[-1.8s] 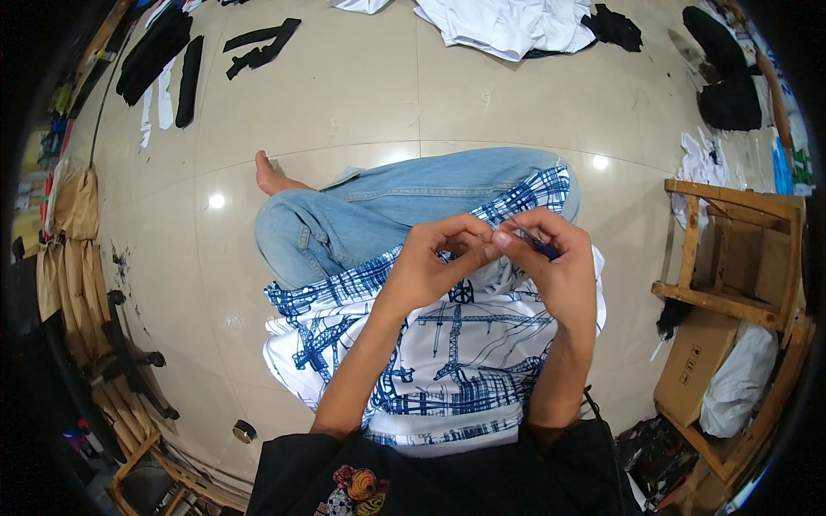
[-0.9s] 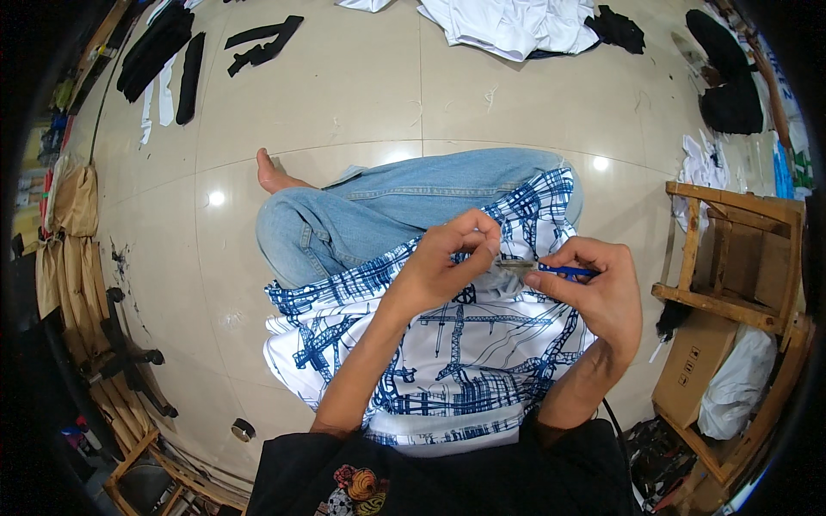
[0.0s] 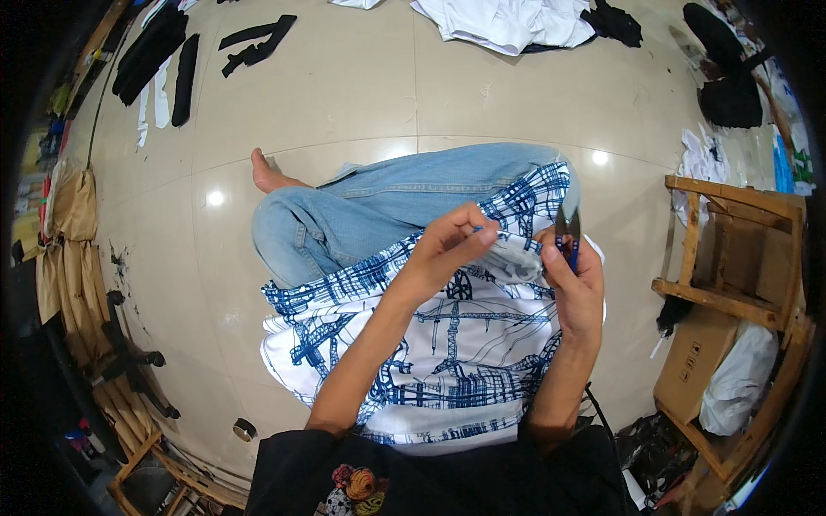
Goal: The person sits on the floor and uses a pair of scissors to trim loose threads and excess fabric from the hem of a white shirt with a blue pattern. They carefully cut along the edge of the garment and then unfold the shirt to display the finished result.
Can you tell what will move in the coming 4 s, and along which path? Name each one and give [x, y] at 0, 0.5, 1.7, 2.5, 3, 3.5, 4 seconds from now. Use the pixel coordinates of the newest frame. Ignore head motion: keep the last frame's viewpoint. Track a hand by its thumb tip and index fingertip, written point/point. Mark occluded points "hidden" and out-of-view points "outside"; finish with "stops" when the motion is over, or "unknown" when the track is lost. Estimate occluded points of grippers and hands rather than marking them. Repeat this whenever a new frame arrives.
blue-handled thread snips: [568, 243] [554, 261] [565, 269] [563, 274] [558, 278] [554, 276] [543, 262]
left hand: [493, 239]/[495, 236] [493, 236]/[490, 218] [489, 231]/[492, 224] [495, 242]/[500, 232] [492, 244]/[501, 236] [489, 235]/[497, 231] [496, 242]/[500, 238]
right hand: [547, 245]/[542, 243] [523, 253]/[535, 244] [550, 284]/[562, 266] [546, 294]/[558, 273] [545, 298]/[555, 275] [534, 279]/[532, 275] [527, 268]/[520, 271]

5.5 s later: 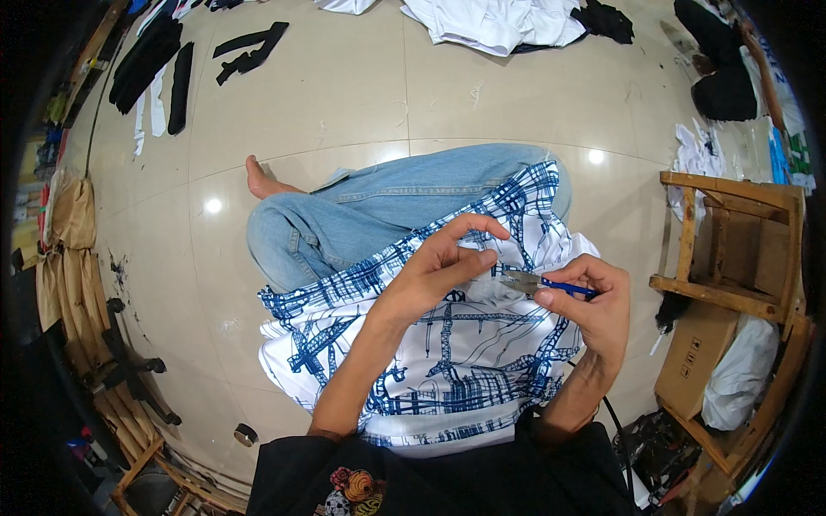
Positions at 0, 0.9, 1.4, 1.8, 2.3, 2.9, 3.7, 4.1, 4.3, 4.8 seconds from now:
blue-handled thread snips: [549, 285] [547, 283] [548, 283] [568, 243] [555, 287] [544, 281] [536, 274] [545, 283] [545, 292] [539, 302]
left hand: [489, 260]/[501, 238] [491, 259]/[501, 239] [492, 258]/[502, 240] [491, 260]/[502, 241] [486, 263]/[500, 241] [484, 261]/[498, 242] [481, 261]/[492, 245] [486, 265]/[492, 253] [486, 264]/[493, 252] [497, 267]/[502, 253]
right hand: [539, 296]/[549, 281] [536, 295]/[548, 280] [539, 289]/[549, 279] [570, 252]/[570, 241] [542, 298]/[547, 279] [520, 291]/[533, 274] [530, 264]/[519, 259] [528, 294]/[537, 280] [533, 309]/[544, 286] [525, 312]/[536, 287]

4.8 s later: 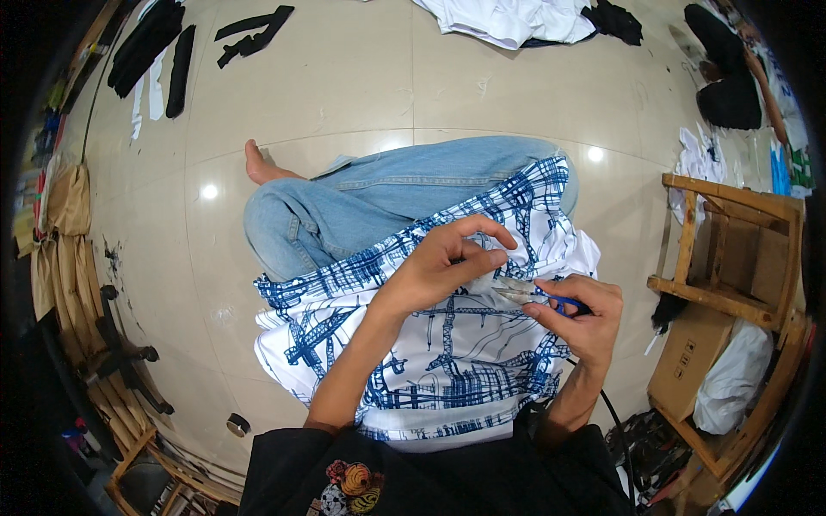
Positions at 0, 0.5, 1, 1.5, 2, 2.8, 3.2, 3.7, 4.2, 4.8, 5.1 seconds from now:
blue-handled thread snips: [543, 298] [544, 296] [547, 299] [545, 297] [545, 297] [550, 296] [547, 296] [574, 246] [550, 284] [508, 314] [656, 295]
left hand: [503, 261]/[508, 247] [503, 257]/[509, 244] [502, 258]/[503, 234] [505, 259]/[505, 238] [503, 260]/[506, 240] [503, 254]/[503, 235] [500, 258]/[504, 238] [499, 255]/[503, 239] [455, 203]/[444, 169] [464, 259]/[479, 239] [448, 294]/[464, 274]
right hand: [529, 307]/[541, 283] [530, 305]/[543, 283] [533, 310]/[546, 284] [531, 311]/[546, 284] [532, 306]/[545, 286] [535, 308]/[549, 285] [534, 309]/[548, 285] [572, 260]/[561, 245] [523, 289]/[523, 285] [500, 316]/[505, 306] [635, 272]/[645, 260]

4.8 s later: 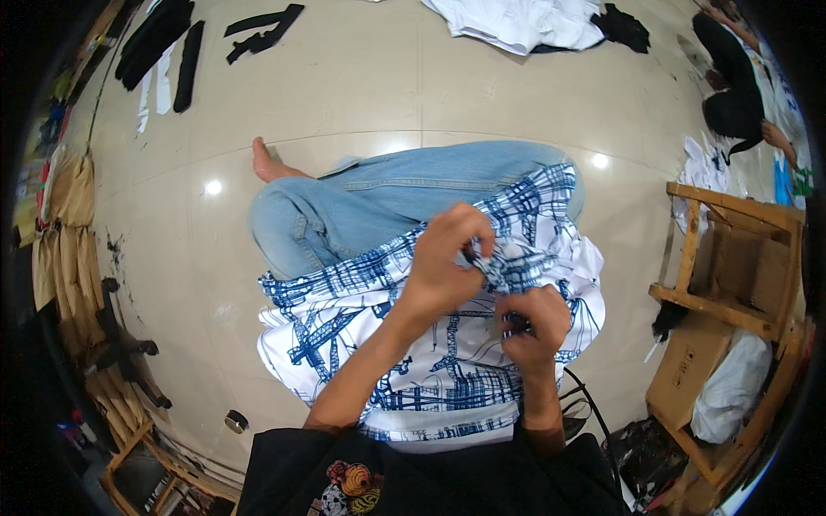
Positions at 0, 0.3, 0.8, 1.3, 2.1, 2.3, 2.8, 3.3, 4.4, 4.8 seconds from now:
blue-handled thread snips: [515, 321] [659, 307] [679, 260] [658, 238] [651, 230] [651, 228] [622, 378] [603, 194] [604, 223] [583, 195]
white shirt with blue crane print: [480, 304] [478, 313] [398, 315] [413, 326] [417, 327] [418, 327] [437, 355] stops
white shirt with blue crane print: hidden [535, 204] [535, 204] [535, 204] [535, 204] [535, 204] [535, 204] [478, 248] [476, 253] [487, 258]
left hand: [474, 266]/[491, 247] [457, 299]/[473, 280] [217, 332]/[223, 320] [223, 316]/[277, 284] [266, 327]/[286, 286] [276, 329]/[283, 287] [296, 435]/[307, 421] [447, 244]/[440, 216] [516, 192]/[520, 177] [518, 203]/[521, 184]
right hand: [507, 322]/[513, 313] [640, 284]/[650, 272] [667, 246]/[662, 244] [639, 228]/[643, 223] [633, 221]/[631, 218] [633, 222]/[632, 217] [605, 388]/[610, 385] [574, 187]/[578, 178] [572, 209]/[575, 206] [542, 187]/[548, 186]

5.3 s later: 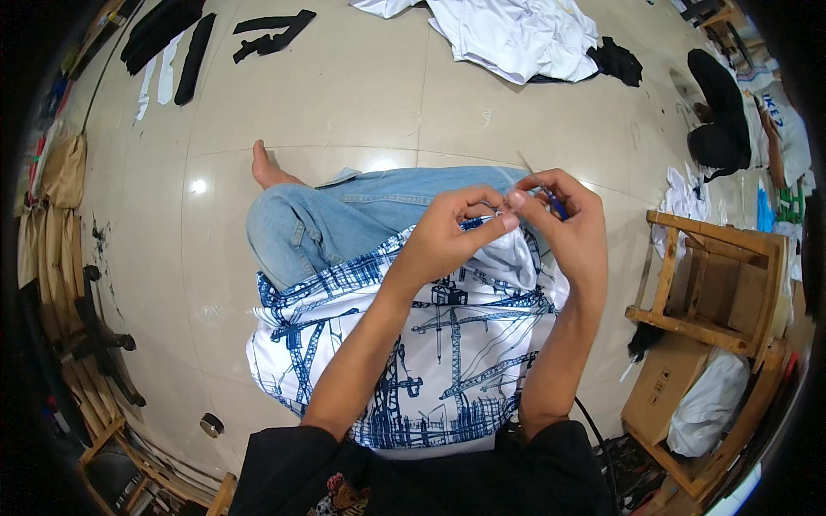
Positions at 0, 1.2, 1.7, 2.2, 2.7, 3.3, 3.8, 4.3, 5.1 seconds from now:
blue-handled thread snips: [547, 193] [544, 231] [542, 236] [543, 240] [537, 232] [552, 202] [580, 237] [587, 253] [544, 243]
white shirt with blue crane print: [465, 277] [459, 277] [458, 278] [457, 278] [456, 274] [447, 261] [458, 267] [462, 268] [474, 277]
left hand: [509, 220]/[511, 218] [503, 210]/[496, 217] [507, 216]/[498, 226] [508, 216]/[499, 230] [502, 200]/[492, 225] [438, 125]/[441, 128] [491, 188]/[495, 206] [494, 200]/[499, 213] [510, 194]/[497, 206]
right hand: [516, 195]/[526, 197] [531, 250]/[540, 231] [535, 255]/[540, 236] [537, 261]/[544, 242] [529, 253]/[538, 238] [556, 210]/[551, 201] [542, 254]/[552, 242] [549, 265]/[561, 254] [517, 244]/[519, 240]

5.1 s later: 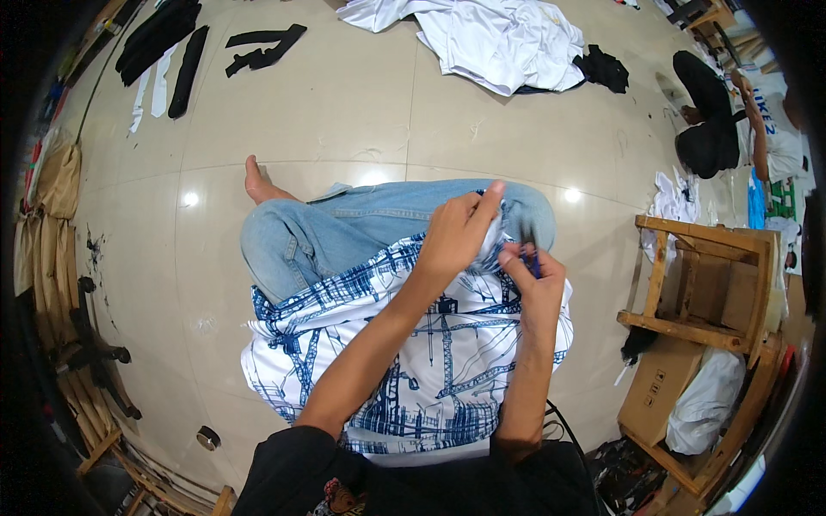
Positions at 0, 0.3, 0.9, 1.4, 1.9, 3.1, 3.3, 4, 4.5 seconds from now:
blue-handled thread snips: [530, 252] [553, 253] [530, 234] [587, 202] [562, 226] [524, 268] stops
left hand: [497, 206]/[485, 217] [485, 216]/[492, 219] [481, 255]/[487, 226] [478, 257]/[480, 223] [476, 244]/[476, 215] [467, 217]/[470, 223] [468, 217]/[472, 223] [466, 214]/[471, 227] [470, 222]/[474, 236]
right hand: [504, 254]/[506, 250] [535, 247]/[507, 250] [507, 216]/[508, 212] [559, 187]/[567, 185] [522, 219]/[516, 223] [510, 278]/[525, 265] stops

